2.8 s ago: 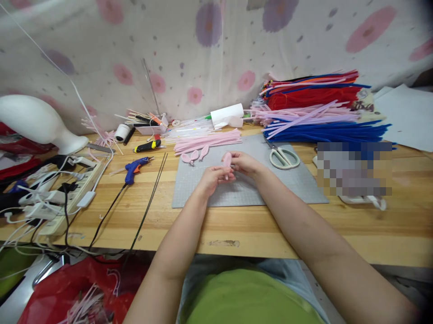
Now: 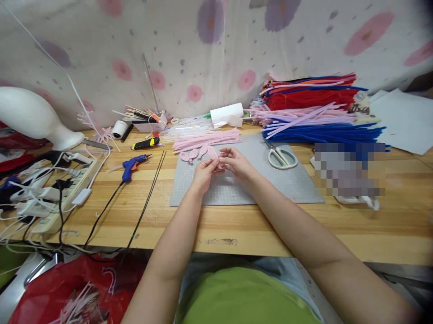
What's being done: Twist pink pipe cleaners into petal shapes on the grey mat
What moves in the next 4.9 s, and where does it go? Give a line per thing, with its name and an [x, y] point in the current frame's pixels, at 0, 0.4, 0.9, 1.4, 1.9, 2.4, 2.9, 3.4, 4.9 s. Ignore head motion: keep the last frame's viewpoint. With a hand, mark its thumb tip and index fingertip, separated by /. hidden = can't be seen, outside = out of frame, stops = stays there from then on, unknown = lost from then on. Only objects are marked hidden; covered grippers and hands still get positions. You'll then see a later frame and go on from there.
pink pipe cleaner petal: [213, 155] [223, 157] [221, 156] [222, 156] [223, 155] [225, 156] [223, 157] [228, 156] [207, 159]
left hand: [220, 159]/[222, 162] [227, 165]/[226, 169] [221, 162]/[222, 167] [225, 160]/[226, 168] [223, 158]/[224, 162] [229, 161]/[226, 164] [231, 163]/[227, 168] [227, 165]/[227, 167] [214, 159]/[214, 161]
right hand: [219, 159]/[221, 153] [219, 159]/[224, 163] [218, 155]/[222, 162] [219, 157]/[224, 161] [221, 155]/[227, 160] [219, 154]/[221, 158] [216, 160]/[221, 164] [222, 153]/[221, 158] [218, 161]/[219, 162]

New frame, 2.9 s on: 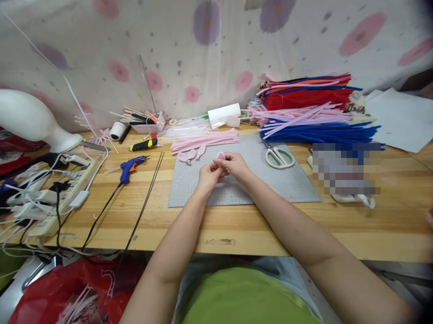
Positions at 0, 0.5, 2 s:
pink pipe cleaner petal: [221, 157] [226, 157] [204, 160]
left hand: [228, 164]/[225, 168] [225, 165]/[225, 167] [211, 159]/[212, 161]
right hand: [214, 160]/[219, 164] [220, 153]/[219, 158] [215, 162]/[216, 163]

